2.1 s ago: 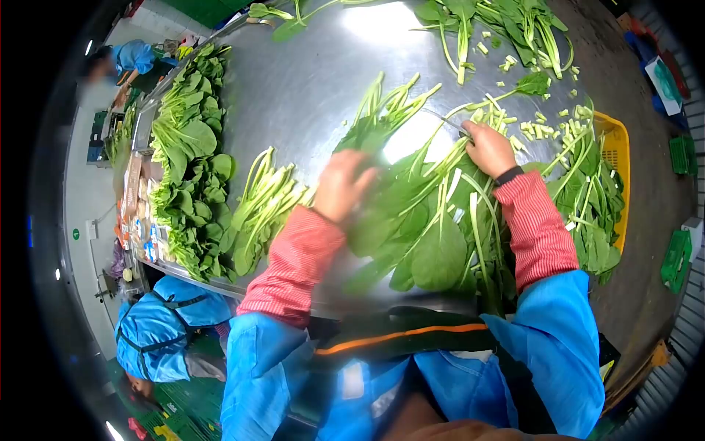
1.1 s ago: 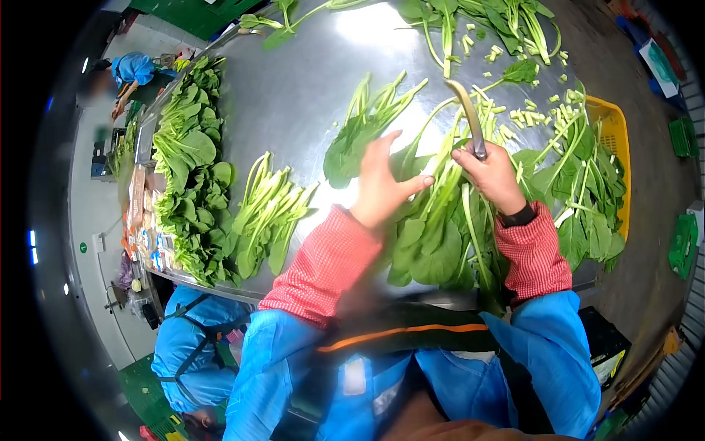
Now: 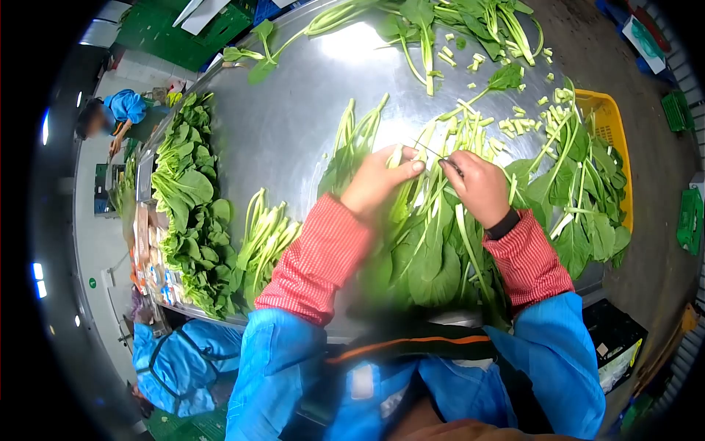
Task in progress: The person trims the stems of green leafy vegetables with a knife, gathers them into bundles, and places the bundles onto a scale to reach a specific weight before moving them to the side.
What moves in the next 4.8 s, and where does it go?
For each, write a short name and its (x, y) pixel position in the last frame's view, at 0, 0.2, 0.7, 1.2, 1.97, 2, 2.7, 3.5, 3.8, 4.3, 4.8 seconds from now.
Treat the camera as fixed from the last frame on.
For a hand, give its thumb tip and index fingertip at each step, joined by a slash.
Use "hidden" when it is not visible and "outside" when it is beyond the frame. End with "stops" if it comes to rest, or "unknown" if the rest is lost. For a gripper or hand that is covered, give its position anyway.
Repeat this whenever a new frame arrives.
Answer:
curved knife with wooden handle: (438, 157) (454, 145) (445, 166) (451, 154) (438, 161) (443, 161) (411, 160) (448, 159) (412, 154) (412, 171) (405, 147)
small bunch of leafy greens: (401, 198) (388, 214) (356, 171) (374, 171) (376, 232) (373, 230) (385, 213) (349, 163) (380, 207) (346, 261) (270, 243)
left hand: (419, 164)/(418, 154) (402, 166)/(402, 158) (380, 139)/(375, 140) (396, 134)/(390, 130) (388, 193)/(398, 187) (385, 194)/(395, 190) (415, 180)/(420, 166) (368, 130)/(356, 122) (398, 175)/(401, 156) (357, 224)/(360, 198) (276, 224)/(250, 206)
right hand: (445, 165)/(456, 167) (451, 170)/(456, 170) (443, 195)/(451, 185) (452, 176)/(454, 177) (438, 195)/(445, 200) (442, 195)/(450, 203) (419, 185)/(426, 183) (448, 183)/(455, 178) (437, 165)/(438, 161) (411, 204)/(415, 204) (414, 167)/(421, 154)

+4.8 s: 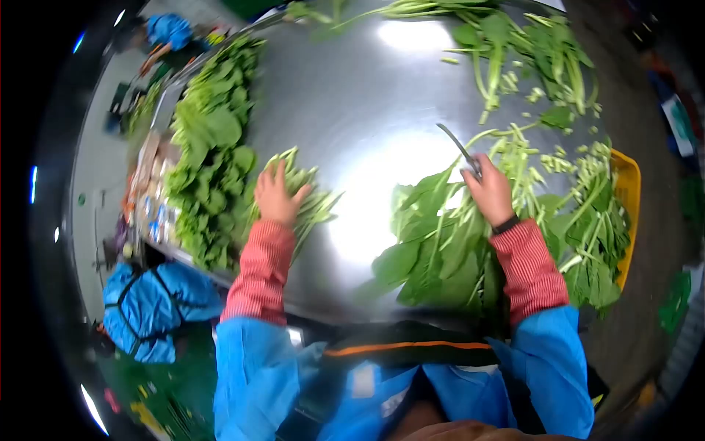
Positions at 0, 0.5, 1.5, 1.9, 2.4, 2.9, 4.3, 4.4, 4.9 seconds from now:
curved knife with wooden handle: (463, 150) (487, 104) (463, 98) (512, 139) (473, 174) (432, 187) (620, 145) (610, 126) (600, 161)
leafy green stalk: (491, 55) (497, 52) (459, 68) (429, 177) (436, 239) (277, 211) hidden hidden hidden
leafy green stalk with thick base: (562, 61) (562, 61) (562, 61) (562, 61) (562, 61) (562, 61) (562, 61) (562, 61) (566, 87)
heap of loose leaves and stems: (449, 240) (449, 240) (449, 240) (449, 240) (449, 240) (449, 240) (646, 206) (630, 246) (630, 246)
left hand: (305, 186)/(286, 160) (388, 192)/(391, 175) (420, 191)/(427, 175) (455, 189)/(454, 173) (449, 194)/(448, 185) (302, 178)/(291, 156) (466, 248)/(474, 235) (465, 247)/(472, 235) (472, 243)/(478, 231)
right hand: (466, 171)/(474, 161) (480, 111)/(495, 104) (462, 119)/(468, 111) (504, 164)/(496, 169) (466, 214)/(473, 202) (431, 216)/(450, 188) (614, 151)/(624, 147) (603, 131)/(613, 128) (576, 128)/(582, 127)

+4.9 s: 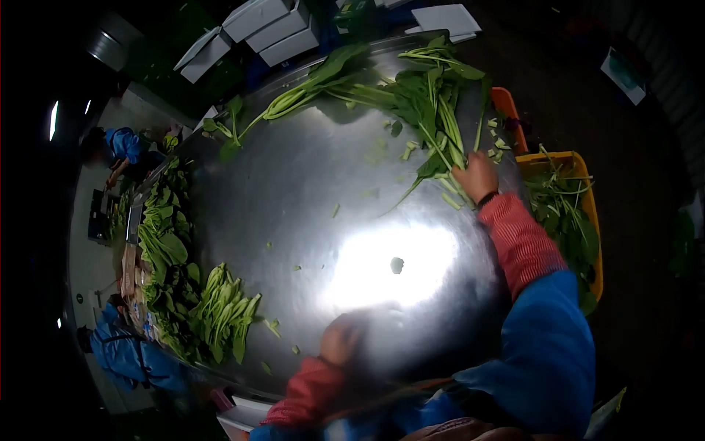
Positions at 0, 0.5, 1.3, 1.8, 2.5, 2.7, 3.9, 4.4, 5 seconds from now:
curved knife with wooden handle: (476, 205) (420, 302) (393, 319) (432, 265) hidden hidden (388, 285) (431, 265) (415, 251)
leafy green stalk with thick base: (441, 123) (354, 303) (366, 355) (390, 344) (358, 326) (353, 321) (345, 327) (364, 339) (371, 347)
large leafy green stalk: (386, 97) (386, 97) (386, 97) (386, 97) (386, 97) (377, 102) (395, 329) (393, 349) (380, 345)
left hand: (358, 327)/(361, 316) (391, 333)/(396, 317) (371, 344)/(376, 326) (363, 323)/(361, 318) (351, 289)/(347, 259) (346, 277)/(331, 249) (349, 281)/(349, 265) (369, 319)/(370, 299) (388, 315)/(366, 293)
right hand: (458, 167)/(469, 161) (426, 329)/(425, 315) (415, 323)/(421, 320) (414, 301)/(416, 301) (397, 132)/(418, 106) (403, 123)/(414, 110) (398, 312)/(396, 297) (446, 265)/(449, 262) (401, 293)/(405, 288)

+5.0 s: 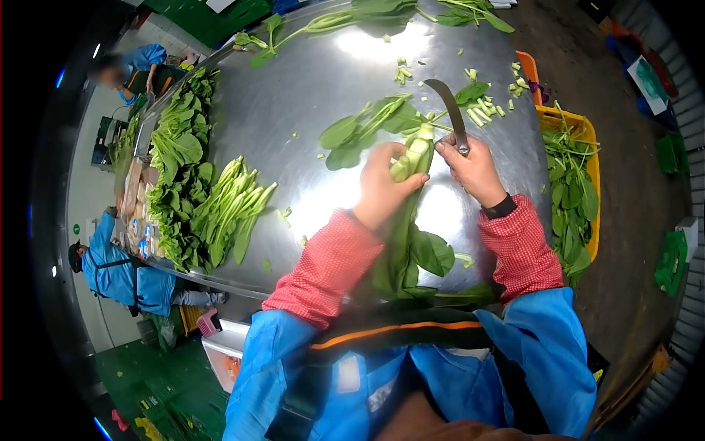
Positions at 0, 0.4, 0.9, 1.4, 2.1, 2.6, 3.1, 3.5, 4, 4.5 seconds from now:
curved knife with wooden handle: (454, 114) (427, 146) (438, 140) (437, 132) (448, 121) (431, 109) (394, 102) (353, 194) (288, 240) (280, 238)
thick bundle of trimmed greens: (232, 208) (232, 208) (232, 208) (232, 208) (232, 208) (232, 208) (232, 208) (232, 208) (245, 209) (268, 224)
leafy green stalk with thick base: (391, 226) (386, 222) (391, 226) (383, 231) (374, 234) (371, 222) (318, 227) (224, 228) hidden hidden
large leafy green stalk: (407, 209) (408, 206) (417, 216) (424, 215) (450, 230) (425, 208) (332, 219) (222, 234) hidden hidden
left hand: (420, 176)/(402, 152) (416, 175)/(409, 153) (423, 183)/(422, 165) (417, 177)/(416, 164) (422, 171)/(425, 150) (405, 138)/(390, 96) (326, 171)/(324, 141) (245, 210)/(243, 188) (214, 203)/(203, 191) (231, 184)/(225, 172)
right hand: (438, 148)/(440, 149) (452, 157)/(453, 149) (439, 174)/(446, 155) (426, 172)/(429, 153) (443, 163)/(451, 167) (424, 150)/(439, 145) (387, 141)/(392, 140) (357, 220)/(364, 223) (287, 261)/(293, 261) (277, 257)/(280, 271)

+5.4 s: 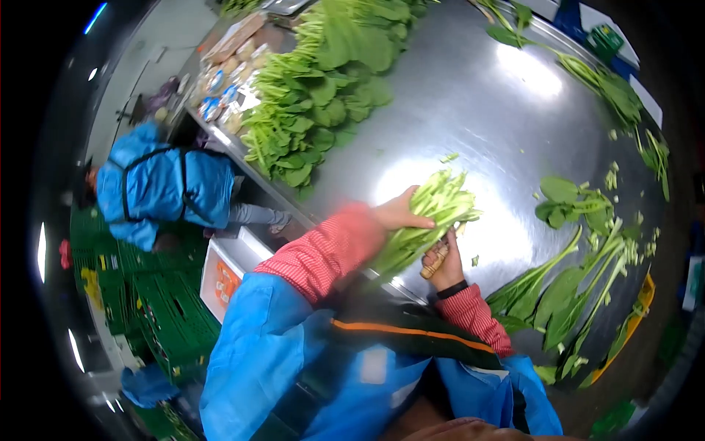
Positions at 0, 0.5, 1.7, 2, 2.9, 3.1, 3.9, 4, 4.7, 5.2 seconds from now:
curved knife with wooden handle: (444, 249) (324, 53) (319, 107) (361, 164) (493, 237) (488, 241) hidden hidden hidden (617, 298)
thick bundle of trimmed greens: (424, 220) (423, 134) (317, 107) (317, 107) hidden hidden hidden hidden hidden hidden
handful of loose leaves: (573, 204) (573, 204) (573, 204) (573, 204) (597, 226) (629, 253) (626, 275) (626, 275) hidden hidden
long-stemmed loose leaves: (523, 289) (523, 289) (523, 289) (523, 289) (523, 289) (523, 289) (531, 308) (551, 309) (630, 348) hidden
left hand: (431, 225)/(427, 192) (374, 111)/(369, 91) (244, 148)/(240, 140) (284, 163)/(284, 154) (471, 239)/(471, 214) (464, 239)/(462, 215) (559, 224)/(558, 197) (583, 232)/(584, 206) (653, 290)/(657, 274) (581, 296)/(579, 290)
right hand: (451, 225)/(439, 234) (408, 87)/(408, 112) (372, 136)/(376, 136) (382, 188)/(393, 178) (584, 231)/(595, 227) (613, 270)/(622, 265) (502, 320)/(511, 305) (525, 321)/(535, 308) (633, 340)/(634, 338) (606, 352)/(614, 345)

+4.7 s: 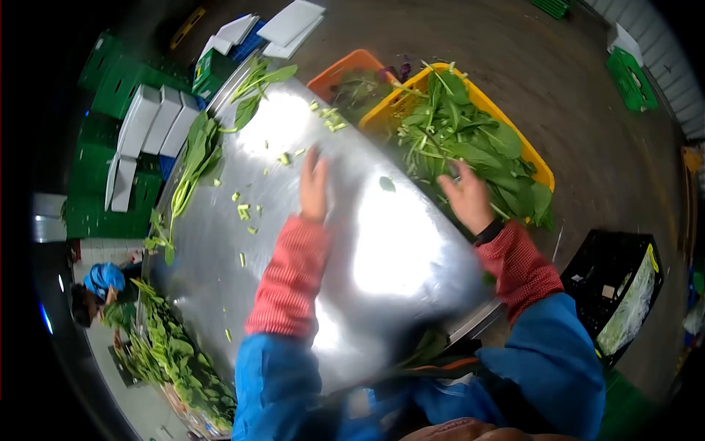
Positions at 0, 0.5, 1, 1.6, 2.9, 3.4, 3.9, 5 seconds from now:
curved knife with wooden handle: hidden (290, 305) (239, 420) (245, 436) hidden hidden hidden hidden
left hand: (339, 161)/(327, 142) (316, 314)/(316, 308) (260, 401)/(248, 404) (372, 401)/(376, 392) (602, 304)/(606, 297) (623, 151)/(619, 145) (575, 49)/(564, 45) outside
right hand: (442, 178)/(449, 165) (374, 320)/(374, 298) (395, 386)/(395, 379) (428, 405)/(435, 396) (608, 316)/(609, 312) (631, 232)/(631, 232) (595, 49)/(595, 52) outside

